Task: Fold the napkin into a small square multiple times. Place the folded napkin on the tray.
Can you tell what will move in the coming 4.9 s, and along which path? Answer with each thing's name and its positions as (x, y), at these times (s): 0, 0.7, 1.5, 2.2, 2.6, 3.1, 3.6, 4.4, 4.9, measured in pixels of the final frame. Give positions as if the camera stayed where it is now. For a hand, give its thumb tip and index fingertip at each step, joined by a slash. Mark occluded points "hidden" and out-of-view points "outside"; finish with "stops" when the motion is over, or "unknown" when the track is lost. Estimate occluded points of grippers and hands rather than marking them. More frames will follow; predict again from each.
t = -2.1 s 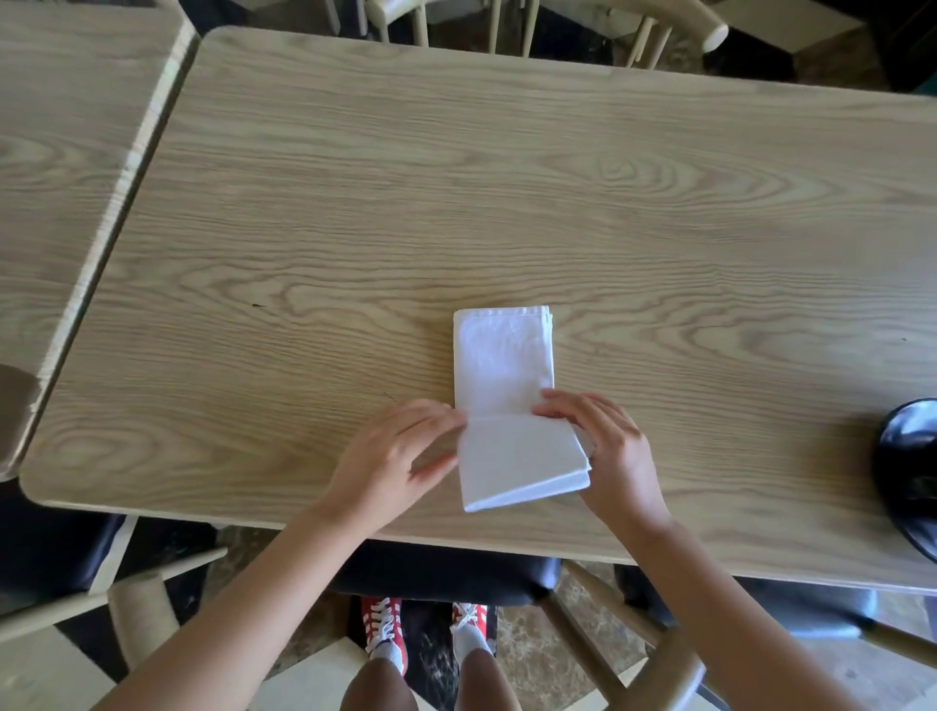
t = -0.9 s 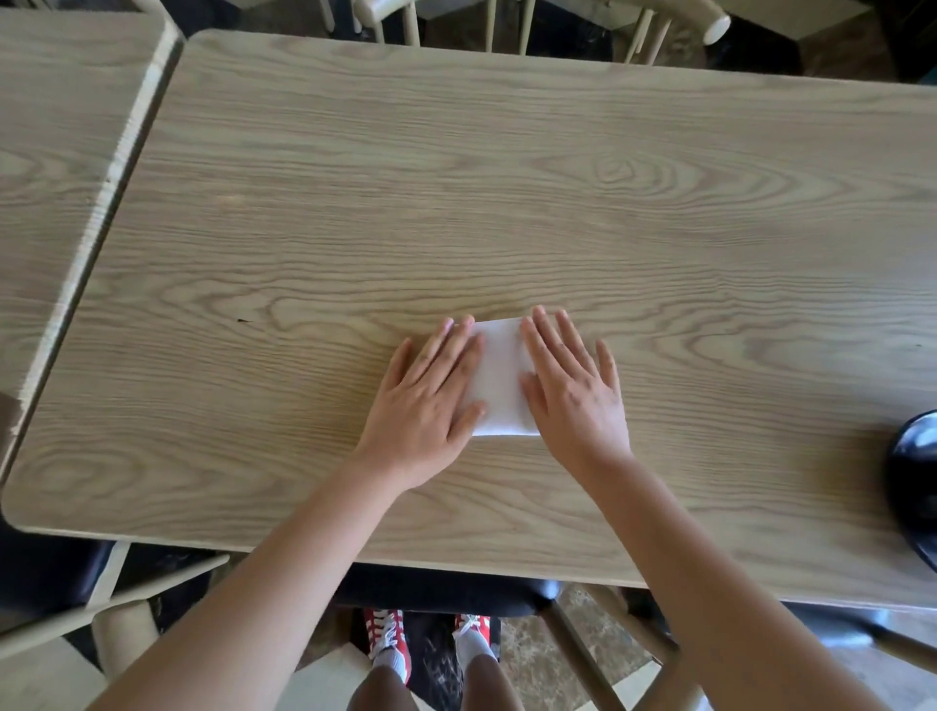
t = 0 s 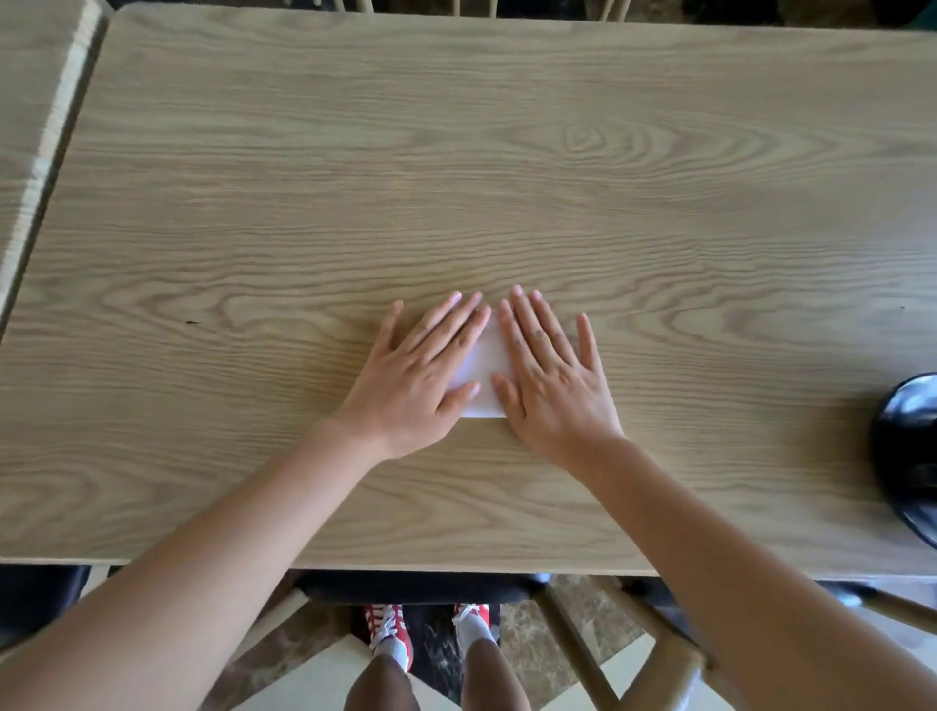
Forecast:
white cloth napkin: (488, 362) (497, 362) (553, 339) hidden hidden hidden hidden outside outside
left hand: (472, 380)/(479, 311) (434, 341)/(432, 364) (452, 335)/(418, 218) unknown
right hand: (500, 372)/(509, 306) (548, 348)/(553, 350) (641, 303)/(662, 297) unknown

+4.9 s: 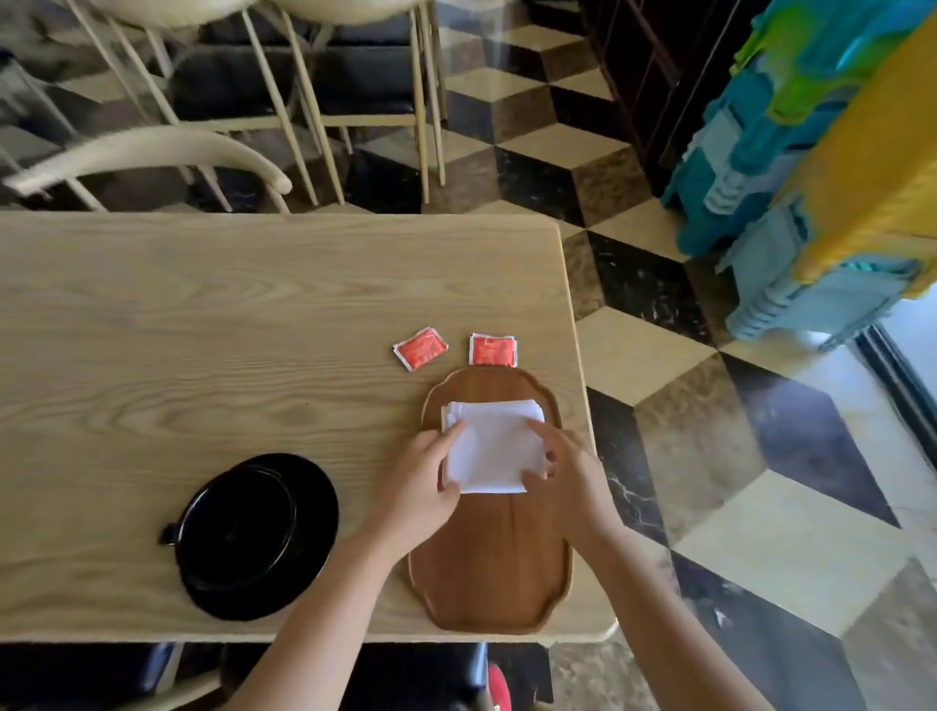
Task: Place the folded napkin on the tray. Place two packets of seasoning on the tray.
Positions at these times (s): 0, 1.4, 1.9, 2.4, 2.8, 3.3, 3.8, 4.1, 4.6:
red seasoning packet: (420, 349) (420, 349) (425, 347) (405, 344) (380, 258) (358, 275) (322, 301) (287, 326) (357, 376)
red seasoning packet: (493, 350) (493, 350) (492, 350) (497, 343) (427, 270) (294, 277) (261, 348) (270, 327) (346, 380)
left hand: (450, 481)/(464, 421) (455, 443)/(462, 417) (420, 361)/(401, 344) (398, 359)/(397, 352) (359, 281)/(391, 278) (291, 290)/(299, 227) (252, 335)/(204, 251) (312, 358)/(341, 375) (315, 404)/(326, 403)
right hand: (524, 470)/(526, 416) (523, 440)/(523, 413) (496, 351)/(495, 326) (507, 341)/(500, 320) (449, 259)/(442, 237) (372, 275)/(354, 228) (353, 348)/(359, 348) (359, 393)/(355, 411) (384, 346)/(385, 262)

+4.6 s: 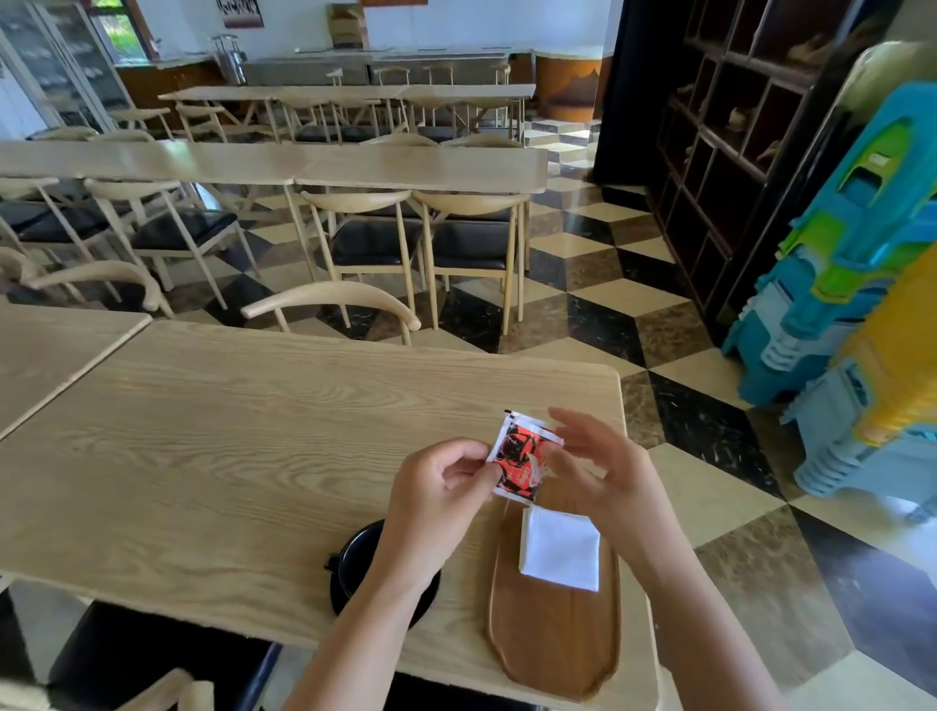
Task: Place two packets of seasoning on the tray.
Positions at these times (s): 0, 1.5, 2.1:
red seasoning packet: (523, 457) (552, 627) (554, 628)
red seasoning packet: (523, 457) (551, 628) (554, 630)
left hand: (497, 469)/(507, 467) (527, 614)/(528, 611) (527, 622)/(532, 617)
right hand: (536, 446)/(537, 412) (577, 622)/(573, 621) (581, 621)/(577, 624)

